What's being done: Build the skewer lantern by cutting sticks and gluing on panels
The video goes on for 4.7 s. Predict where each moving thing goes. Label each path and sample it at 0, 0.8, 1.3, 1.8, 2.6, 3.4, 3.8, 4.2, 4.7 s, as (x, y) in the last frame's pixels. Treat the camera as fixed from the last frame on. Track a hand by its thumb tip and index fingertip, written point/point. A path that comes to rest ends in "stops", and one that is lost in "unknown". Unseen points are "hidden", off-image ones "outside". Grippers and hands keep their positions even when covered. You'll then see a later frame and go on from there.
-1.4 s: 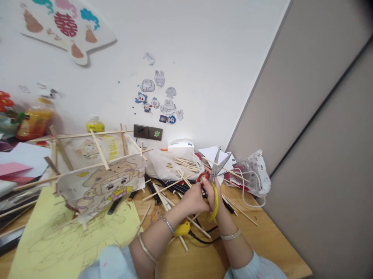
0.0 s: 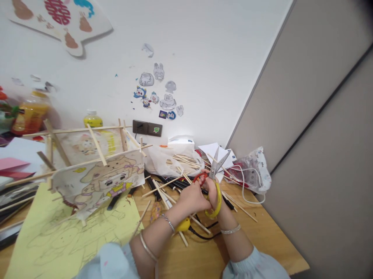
red and yellow handled scissors: (212, 177) (212, 176) (213, 176) (214, 174) (206, 174) (201, 174) (208, 172) (208, 172) (201, 176)
long wooden stick: hidden hidden hidden (222, 161) (214, 159) (209, 156) (218, 160) (218, 160) (210, 159)

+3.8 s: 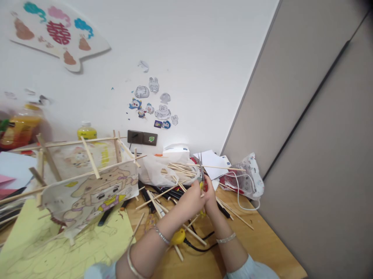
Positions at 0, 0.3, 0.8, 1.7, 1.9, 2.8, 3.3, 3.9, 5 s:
red and yellow handled scissors: (203, 180) (203, 180) (196, 185) (195, 190) (199, 191) (196, 207) stops
long wooden stick: (213, 167) (213, 168) (204, 167) (187, 153) (193, 158) (191, 185) (192, 184) (191, 184) (189, 187)
left hand: (206, 197)/(203, 190) (205, 194)/(204, 189) (187, 170)/(185, 168) (169, 159)/(169, 162) (175, 163)/(174, 166) (186, 186)/(185, 189) (185, 188)/(186, 188) stops
right hand: (197, 186)/(201, 174) (199, 186)/(201, 174) (190, 191)/(191, 177) (193, 199)/(193, 184) (193, 198)/(194, 182) (193, 186)/(193, 190) (195, 186)/(194, 191) (193, 187)/(193, 191) (193, 189)/(190, 191)

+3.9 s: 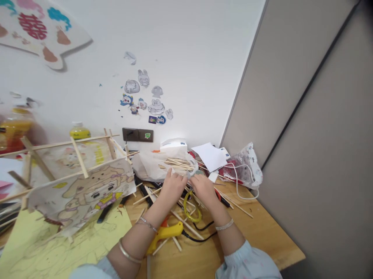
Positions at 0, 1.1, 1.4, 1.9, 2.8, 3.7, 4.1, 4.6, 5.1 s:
long wooden stick: (189, 177) (186, 181) (183, 185) (178, 200) (171, 176) (158, 192) (157, 193) (158, 192) (163, 193)
short wooden stick: hidden hidden hidden hidden (150, 203) (147, 199) (153, 198) (155, 198) (159, 194)
left hand: (183, 182)/(184, 184) (181, 183)/(182, 184) (176, 190)/(175, 194) (166, 198)/(165, 203) (159, 181)/(158, 188) (150, 179)/(158, 183) (148, 180)/(159, 178) (149, 182)/(161, 179) (156, 182)/(152, 200)
right hand: (191, 181)/(191, 185) (191, 183)/(188, 185) (186, 189)/(186, 193) (180, 198)/(183, 208) (173, 185)/(165, 181) (162, 198)/(155, 199) (163, 201)/(156, 198) (161, 198)/(160, 205) (171, 194)/(171, 201)

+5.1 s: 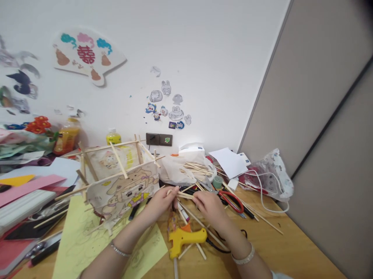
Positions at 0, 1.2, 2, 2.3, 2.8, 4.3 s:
long wooden stick: (186, 196) (184, 204) (190, 199) (183, 204) (173, 183) (175, 180)
short wooden stick: (183, 197) (181, 207) (173, 198) (175, 206) hidden hidden
left hand: (181, 185)/(177, 202) (186, 194)/(187, 203) (184, 199)/(182, 201) (185, 205)/(181, 211) (170, 189)/(169, 198) (171, 185)/(171, 195)
right hand: (194, 198)/(193, 205) (192, 201)/(190, 201) (194, 198)/(195, 200) (188, 199)/(187, 199) (185, 220)/(186, 225) (183, 203)/(184, 205)

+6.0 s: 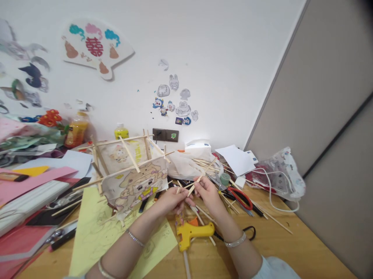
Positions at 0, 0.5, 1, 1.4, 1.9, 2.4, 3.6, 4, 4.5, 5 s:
red and yellow handled scissors: (229, 191) (229, 191) (229, 191) (229, 191) (224, 193) (223, 189) (213, 188) stops
long wooden stick: (192, 187) (193, 186) (193, 186) (196, 183) (187, 181) (194, 165) (215, 172) (212, 172) (210, 175) (210, 175)
short wooden stick: (191, 191) (191, 191) (191, 191) (189, 189) (184, 184) (184, 178) (202, 177) (201, 177) (199, 179) (198, 188)
left hand: (193, 190)/(189, 198) (192, 190)/(189, 199) (193, 190)/(191, 199) (193, 188)/(190, 205) (190, 183)/(184, 194) (192, 175)/(184, 187) (209, 179)/(190, 189) (207, 180)/(190, 188) (207, 183)/(188, 188) (200, 192)/(192, 196)
right hand: (194, 182)/(193, 182) (193, 183)/(193, 181) (194, 183)/(193, 182) (190, 186)/(191, 189) (221, 185)/(223, 185) (222, 192)/(222, 185) (213, 204)/(207, 179) (211, 198)/(203, 183) (207, 201)/(202, 187) (205, 199)/(204, 187)

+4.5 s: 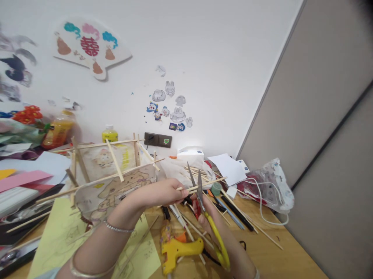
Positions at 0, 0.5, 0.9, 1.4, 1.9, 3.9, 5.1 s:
red and yellow handled scissors: (200, 199) (203, 200) (202, 197) (203, 197) (202, 198) (220, 199) (221, 196)
long wooden stick: (201, 186) (201, 186) (197, 186) (202, 184) (202, 184) (226, 184) (227, 181)
short wooden stick: (189, 191) (187, 200) (180, 175) (192, 188) (193, 189) hidden (202, 201)
left hand: (197, 195)/(176, 200) (189, 205)/(180, 209) (188, 177)/(178, 187) (185, 189)/(190, 192) (183, 190)/(189, 194) (210, 236)/(206, 209) (213, 215)/(207, 186)
right hand: (196, 215)/(192, 199) (195, 212)/(194, 198) (194, 211)/(194, 197) (195, 209)/(195, 192) (195, 209)/(193, 193) (214, 202)/(213, 187) (209, 201)/(210, 189)

